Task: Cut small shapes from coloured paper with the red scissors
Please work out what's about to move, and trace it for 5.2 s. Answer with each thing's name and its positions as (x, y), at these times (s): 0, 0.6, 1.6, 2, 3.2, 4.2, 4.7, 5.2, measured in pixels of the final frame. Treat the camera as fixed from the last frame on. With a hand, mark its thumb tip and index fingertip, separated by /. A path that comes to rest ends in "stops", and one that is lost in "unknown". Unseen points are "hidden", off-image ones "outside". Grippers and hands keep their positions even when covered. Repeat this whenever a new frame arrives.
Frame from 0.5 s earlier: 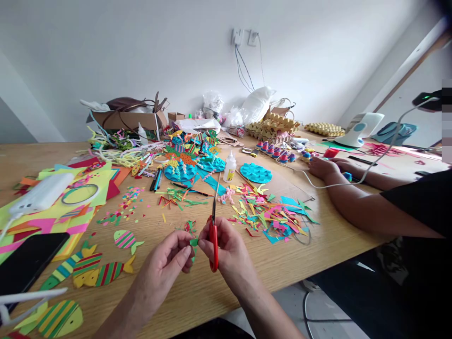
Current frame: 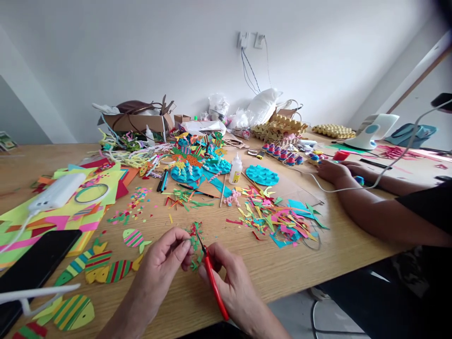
left hand: (191, 240)/(191, 249) (192, 245)/(191, 258) (188, 241)/(189, 246) (190, 245)/(191, 257) (190, 243)/(192, 250) (192, 248)/(193, 256) (189, 246)/(190, 255) (192, 249)/(192, 258)
right hand: (201, 266)/(209, 274) (198, 270)/(207, 280) (200, 273)/(216, 283) (197, 275)/(209, 284) (199, 273)/(215, 282) (200, 275)/(215, 285) stops

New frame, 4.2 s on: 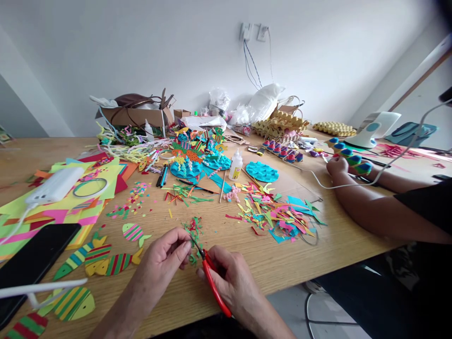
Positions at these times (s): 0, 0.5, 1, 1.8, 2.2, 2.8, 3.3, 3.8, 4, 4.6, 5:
red-handled scissors: (210, 270) (210, 267) (210, 268) (210, 268) (211, 267) (210, 271) (211, 271) (211, 270) (211, 269) (213, 263) (223, 260)
left hand: (193, 242)/(193, 250) (189, 240)/(190, 249) (192, 243)/(192, 252) (190, 238)/(189, 249) (188, 238)/(192, 241) (192, 245)/(193, 254) (192, 243)/(192, 252) (190, 241)/(189, 250) (189, 240)/(188, 249) (173, 233)/(173, 240) (130, 205)/(128, 210)
right hand: (199, 268)/(214, 278) (199, 267)/(212, 274) (198, 269)/(211, 277) (199, 270)/(217, 278) (199, 265)/(216, 275) (199, 270)/(212, 279) (200, 271)/(215, 279) (200, 270)/(216, 280) (199, 270)/(215, 280) (208, 264)/(215, 270) (221, 256)/(223, 264)

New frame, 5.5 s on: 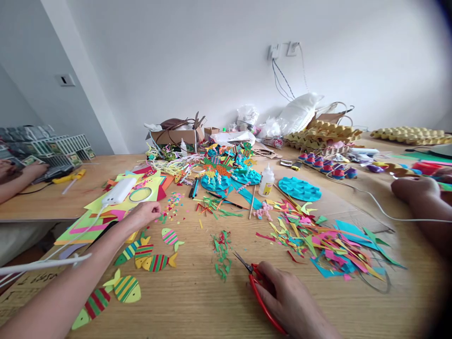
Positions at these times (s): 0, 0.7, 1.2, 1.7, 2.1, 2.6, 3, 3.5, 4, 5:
red-handled scissors: (259, 284) (271, 285) (282, 283) (293, 284) (301, 283) (257, 266) (237, 274) (181, 232) (177, 228) (174, 230)
pile of green and red paper clippings: (222, 253) (222, 253) (247, 250) (234, 246) (262, 257) (258, 245) (258, 245) (258, 245) (266, 250) (272, 242)
left hand: (163, 215)/(164, 209) (201, 308)/(222, 277) (240, 268)/(255, 270) (204, 275)/(212, 250) (252, 265)/(265, 258) (259, 275)/(262, 259) (241, 263)/(243, 260) (178, 229)/(178, 224) (177, 224)/(177, 219) (171, 230)/(171, 222)
right hand: (255, 278)/(259, 289) (271, 283)/(274, 291) (282, 286)/(280, 286) (292, 281)/(295, 291) (294, 278)/(296, 282) (258, 275)/(254, 266) (239, 281)/(238, 278) (227, 324)/(221, 273) (208, 270)/(210, 243) (239, 275)/(238, 245)

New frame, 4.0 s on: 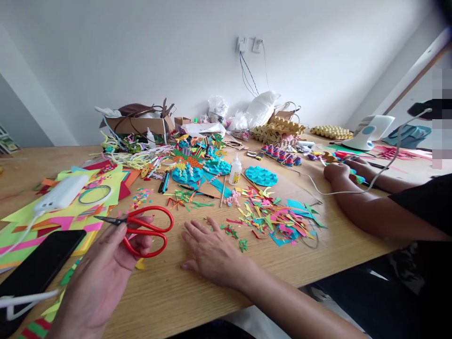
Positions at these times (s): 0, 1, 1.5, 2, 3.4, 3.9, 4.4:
red-handled scissors: (140, 228) (135, 233) (131, 233) (132, 233) hidden hidden (164, 222)
pile of green and red paper clippings: (232, 234) (239, 225) (241, 236) (243, 224) (241, 237) (246, 243) hidden
left hand: (139, 224)/(139, 219) (133, 231)/(133, 222) (136, 232)/(135, 223) (131, 230)/(129, 221) unknown
right hand: (179, 264)/(181, 237) (210, 261)/(209, 234) (177, 259)/(179, 231) (209, 254)/(213, 231) (214, 280)/(210, 242) (239, 249)/(235, 228) (245, 257)/(239, 238)

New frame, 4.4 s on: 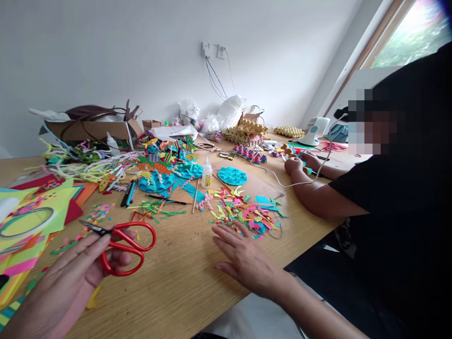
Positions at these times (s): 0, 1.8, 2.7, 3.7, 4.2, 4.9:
red-handled scissors: (124, 243) (196, 261) (196, 261) (196, 261) (196, 261) (194, 252)
small yellow paper piece: hidden hidden (216, 176) (193, 210) (181, 216) (153, 232)

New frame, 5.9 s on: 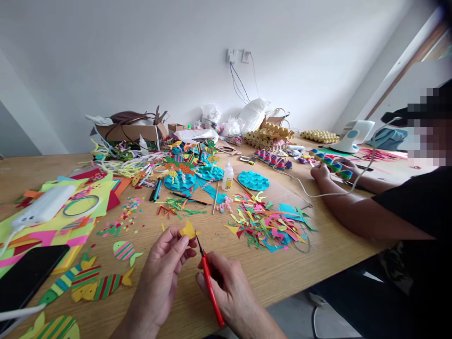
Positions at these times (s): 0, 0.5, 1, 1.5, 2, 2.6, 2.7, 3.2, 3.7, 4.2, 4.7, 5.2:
red-handled scissors: (208, 274) (206, 275) (208, 280) (217, 280) (226, 278) (224, 248) (226, 246) (215, 282) (211, 282) (211, 283) (210, 287) (208, 286)
small yellow paper piece: (188, 231) (190, 232) (195, 238) (206, 241) (210, 247) (208, 255) (208, 256) (194, 239) (198, 244) (197, 248) (193, 250) (188, 250)
left hand: (191, 236)/(187, 233) (195, 237)/(190, 237) (201, 245)/(197, 245) (210, 245)/(208, 250) (217, 252)/(214, 256) (207, 265)/(205, 267) (207, 262)/(205, 266) (198, 245)/(199, 253) (202, 251)/(204, 260) (200, 252)/(201, 262) (193, 251)/(194, 257) (190, 248)/(190, 253)
right hand: (200, 276)/(208, 284) (199, 277)/(208, 283) (201, 277)/(208, 288) (208, 274)/(216, 293) (217, 269)/(220, 292) (212, 261)/(213, 248) (211, 256)/(213, 246) (201, 278)/(211, 288) (199, 276)/(202, 287) (198, 276)/(212, 293) (197, 279)/(214, 297) (193, 280)/(212, 298)

